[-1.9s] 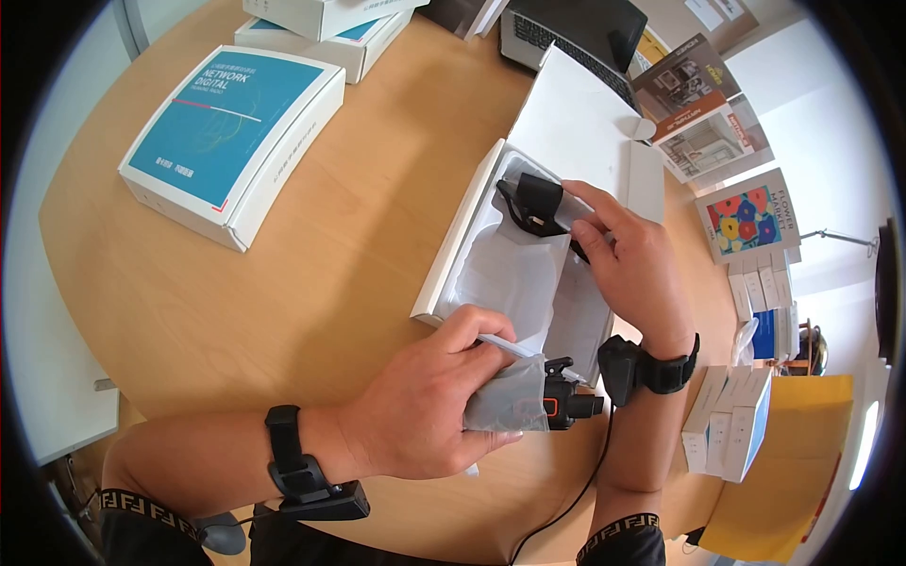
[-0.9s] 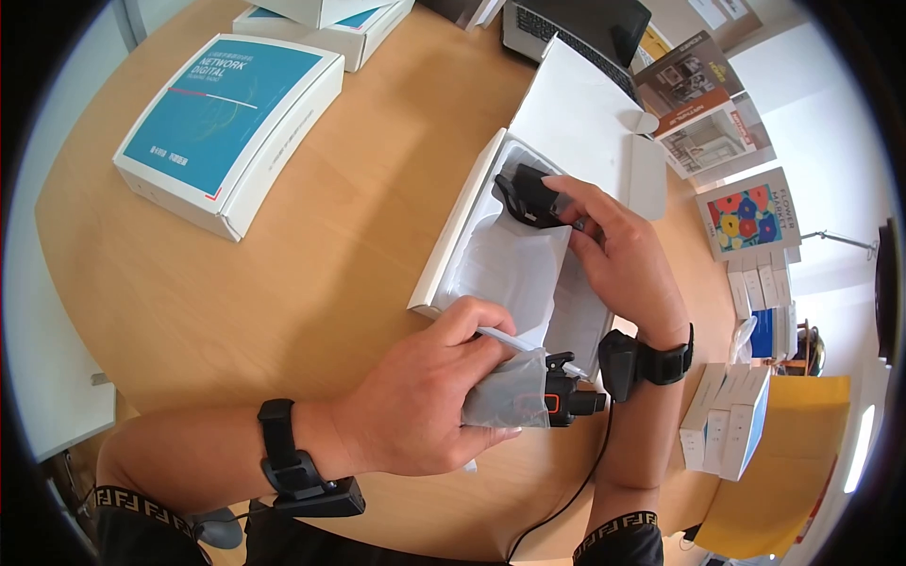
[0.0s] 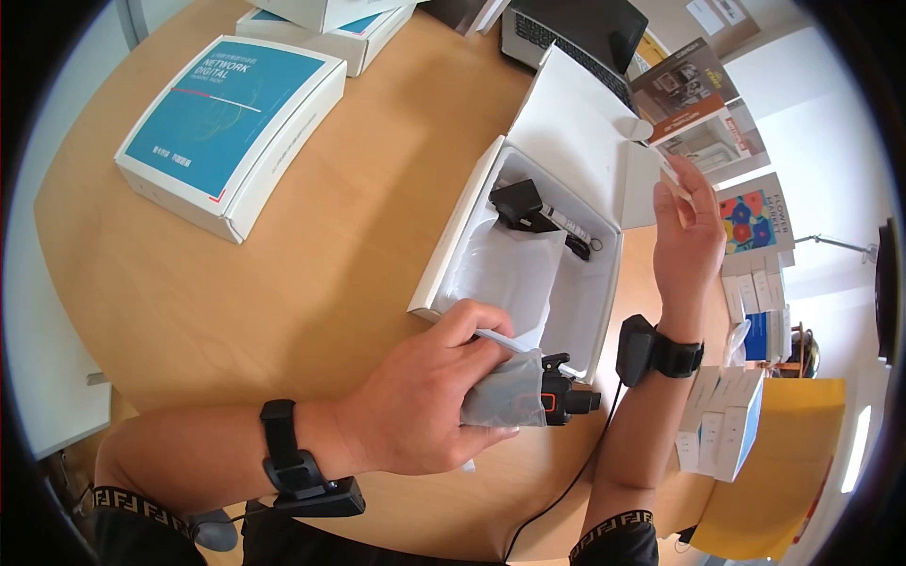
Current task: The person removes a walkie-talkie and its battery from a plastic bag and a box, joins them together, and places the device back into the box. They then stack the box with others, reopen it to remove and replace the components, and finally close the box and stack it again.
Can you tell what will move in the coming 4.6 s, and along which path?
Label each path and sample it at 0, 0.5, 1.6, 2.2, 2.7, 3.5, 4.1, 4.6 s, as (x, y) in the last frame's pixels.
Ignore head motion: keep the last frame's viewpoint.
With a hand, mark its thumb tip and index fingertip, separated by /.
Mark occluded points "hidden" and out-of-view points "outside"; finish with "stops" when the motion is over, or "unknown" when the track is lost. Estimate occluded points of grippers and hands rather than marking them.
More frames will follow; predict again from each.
black walkie-talkie: (532, 392) (535, 383) (547, 432) (676, 403) (691, 387) (716, 435) (519, 431) (509, 425)
translucent white plastic bag: (500, 393) (501, 384) (473, 442) (482, 436) (559, 429) (586, 421) stops
left hand: (505, 428)/(512, 368) (521, 428)/(518, 360) (515, 475)/(533, 417) (517, 457)/(528, 410) (588, 456)/(597, 399) (582, 483)/(586, 421) (516, 384)/(565, 375) (505, 359)/(547, 373)
right hand: (654, 187)/(659, 164) (684, 192)/(701, 177) (551, 477)/(570, 403) (705, 405)/(683, 383) (709, 405)/(706, 372) (732, 456)/(743, 388) (501, 509)/(560, 418) (514, 479)/(495, 422)

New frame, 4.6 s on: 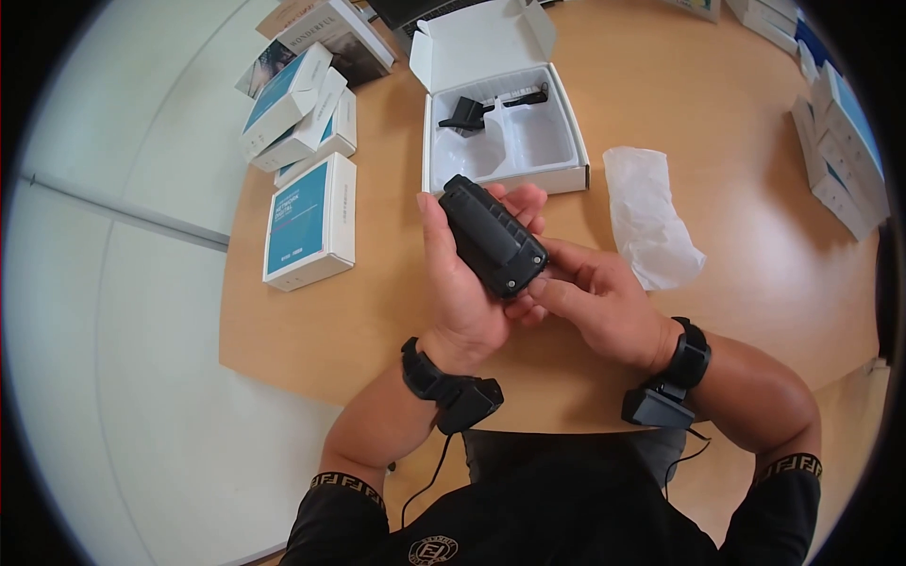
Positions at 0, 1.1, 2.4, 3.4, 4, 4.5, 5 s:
black walkie-talkie: (490, 239) (485, 241) (487, 245) (495, 250) (461, 235) (497, 245) (504, 240)
black battery with belt clip: (497, 241) (490, 242) (492, 244) (538, 270) (574, 234) (534, 258) (539, 248)
left hand: (411, 197)/(496, 191) (418, 197)/(501, 196) (423, 198)/(488, 205) (497, 250)/(507, 200) (356, 216)/(454, 190) (397, 219)/(506, 185) (436, 220)/(500, 176)
right hand: (535, 283)/(508, 251) (532, 286)/(504, 256) (530, 285)/(507, 254) (508, 316)/(530, 220) (582, 226)/(538, 217) (511, 307)/(529, 210) (521, 294)/(534, 204)

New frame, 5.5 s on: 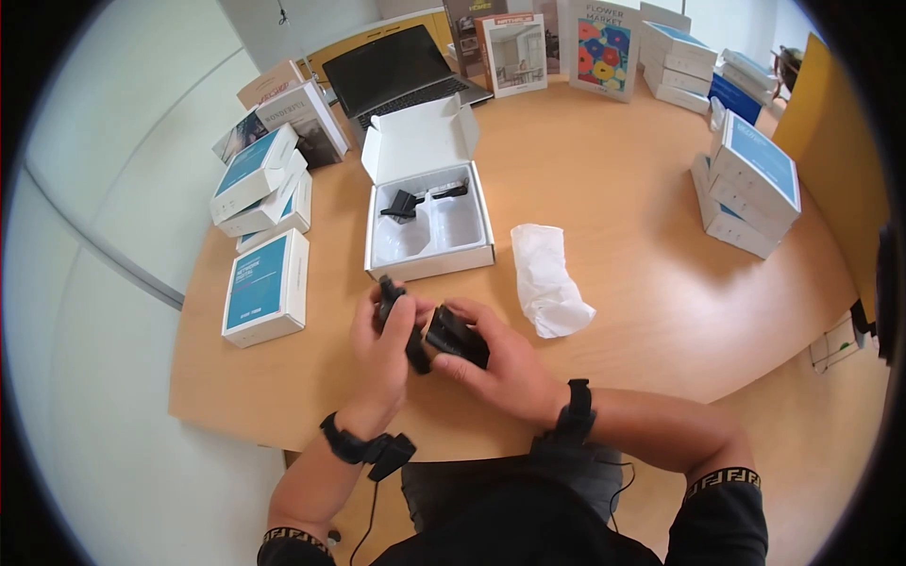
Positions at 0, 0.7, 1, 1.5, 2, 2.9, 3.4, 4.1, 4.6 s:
black walkie-talkie: (402, 325) (417, 344) (417, 346) (420, 338) (419, 339) (425, 341) (434, 335) (423, 324) (428, 321)
black battery with belt clip: (457, 337) (496, 339) (504, 348) (475, 329) (477, 327) (474, 326) (504, 301) (482, 314) (479, 301)
translucent white plastic bag: (548, 280) (548, 280) (548, 280) (548, 280) (538, 249) (565, 257) stops
left hand: (403, 299)/(399, 283) (429, 353)/(402, 313) (429, 381)/(405, 317) (412, 343)/(402, 308) (342, 285)/(338, 283) (412, 307)/(403, 301) (452, 353)/(430, 304) (444, 338)/(427, 293) (426, 327)/(408, 275)
right hand: (444, 361)/(453, 303) (503, 368)/(474, 331) (506, 392)/(485, 345) (483, 368)/(463, 332) (520, 270)/(518, 260) (464, 376)/(442, 335) (488, 338)/(481, 311) (493, 332)/(468, 304) (482, 324)/(478, 271)

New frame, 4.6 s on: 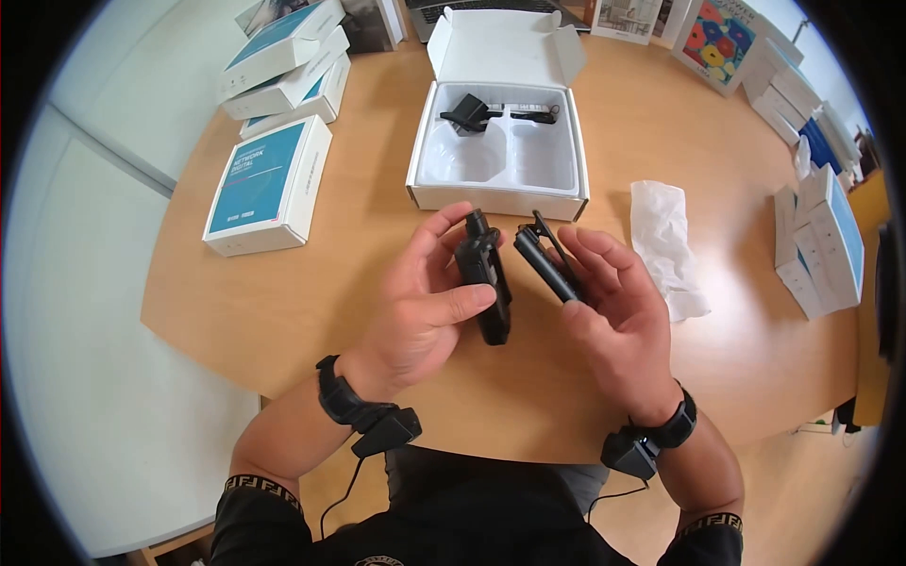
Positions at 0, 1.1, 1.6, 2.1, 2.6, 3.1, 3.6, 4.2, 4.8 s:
black walkie-talkie: (484, 279) (477, 288) (476, 293) (484, 288) (484, 289) (480, 295) (477, 269) (483, 266) (546, 214)
black battery with belt clip: (549, 265) (495, 309) (485, 316) (489, 307) (487, 308) (480, 310) (477, 269) (490, 258) (545, 192)
translucent white plastic bag: (665, 249) (665, 249) (665, 249) (665, 249) (665, 249) (665, 249) (665, 249) (634, 228) (612, 286)
left hand: (488, 294)/(472, 208) (496, 302)/(486, 205) (479, 313)/(486, 203) (499, 315)/(498, 215) (484, 293)/(497, 220) (480, 319)/(508, 224) (473, 279)/(486, 211) (481, 275)/(484, 207) (563, 197)/(548, 159)
right hand: (564, 309)/(576, 234) (493, 377)/(493, 288) (511, 365)/(512, 278) (515, 355)/(519, 271) (512, 360)/(516, 275) (527, 356)/(521, 272) (632, 263)/(646, 223) (630, 256)/(643, 200) (603, 299)/(623, 229)

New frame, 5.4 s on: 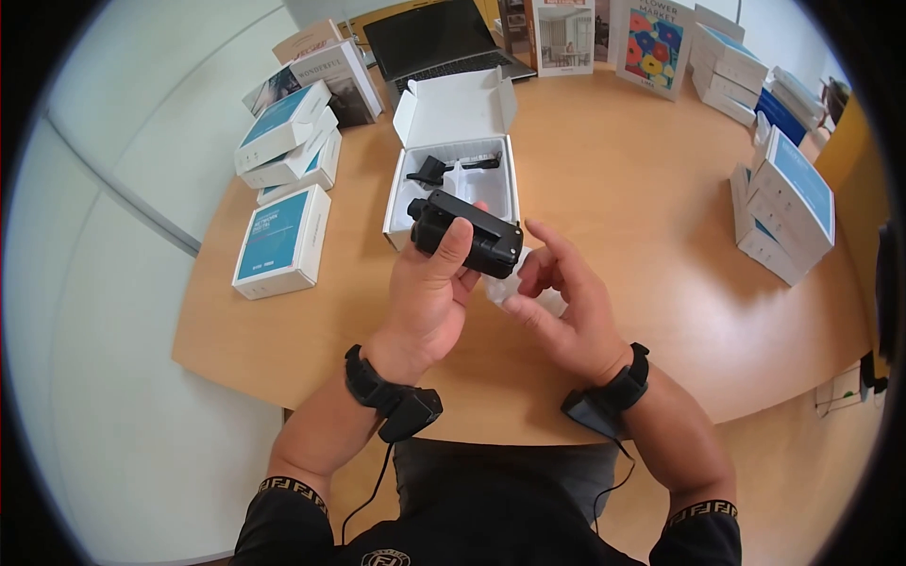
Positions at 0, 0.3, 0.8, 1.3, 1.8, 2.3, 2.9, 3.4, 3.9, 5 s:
black walkie-talkie: (466, 241) (471, 245) (474, 247) (474, 251) (480, 257) (506, 267) (509, 264) (538, 270) (513, 312) (474, 318)
black battery with belt clip: (474, 229) (478, 235) (480, 238) (483, 245) (487, 250) hidden hidden hidden hidden hidden
translucent white plastic bag: (520, 289) (514, 304) (523, 308) (531, 304) (528, 286) (546, 300) (544, 293) (536, 305) (514, 327) (477, 294)
left hand: (459, 221)/(464, 204) (453, 223)/(479, 214) (454, 225)/(480, 216) (490, 257)/(467, 210) (508, 263)/(474, 218) (538, 267)/(515, 238) (526, 265)/(512, 227) (521, 294)/(523, 262) (525, 307)/(536, 288) (499, 352)/(502, 305)
right hand: (508, 308)/(526, 224) (516, 284)/(536, 219) (525, 275)/(535, 219) (536, 269)/(542, 215) (505, 305)/(516, 235) (506, 301)/(521, 232) (507, 302)/(525, 224) (542, 265)/(545, 209) (538, 277)/(523, 254) (502, 223)/(496, 206)

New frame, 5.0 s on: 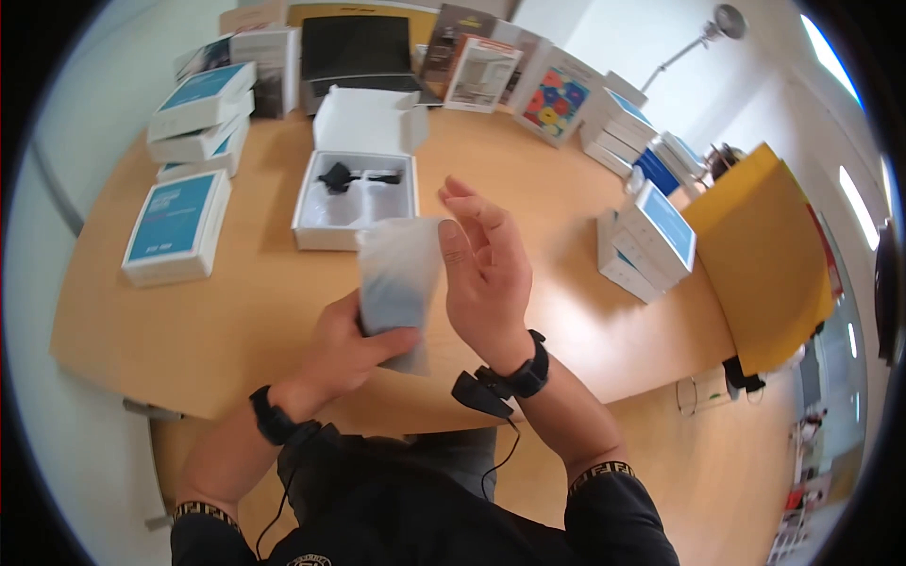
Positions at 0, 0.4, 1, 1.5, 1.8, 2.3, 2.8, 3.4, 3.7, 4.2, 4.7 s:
black walkie-talkie: (394, 311) (394, 310) (399, 196) (386, 207) (382, 206) (382, 206) (382, 206) (382, 206) hidden hidden hidden
translucent white plastic bag: (398, 290) (394, 311) (398, 198) (386, 208) (382, 206) (382, 206) (382, 206) (382, 206) hidden hidden hidden
left hand: (419, 341)/(413, 303) (411, 336)/(401, 305) (357, 266)/(323, 232) (325, 252)/(310, 233) (331, 257)/(316, 236) (334, 257)/(317, 232) (314, 236)/(297, 222) (314, 171)/(317, 159) (289, 175)/(310, 176) (297, 202)/(313, 190) (306, 229)/(302, 196)
right hand: (448, 229)/(444, 215) (379, 323)/(378, 273) (405, 182)/(413, 166) (386, 186)/(396, 178) (404, 160)/(419, 138) (438, 129)/(421, 140) (436, 156)/(411, 153) (431, 165)/(421, 167) (424, 170)/(418, 174) (420, 165)/(400, 163) (398, 196)/(399, 177)

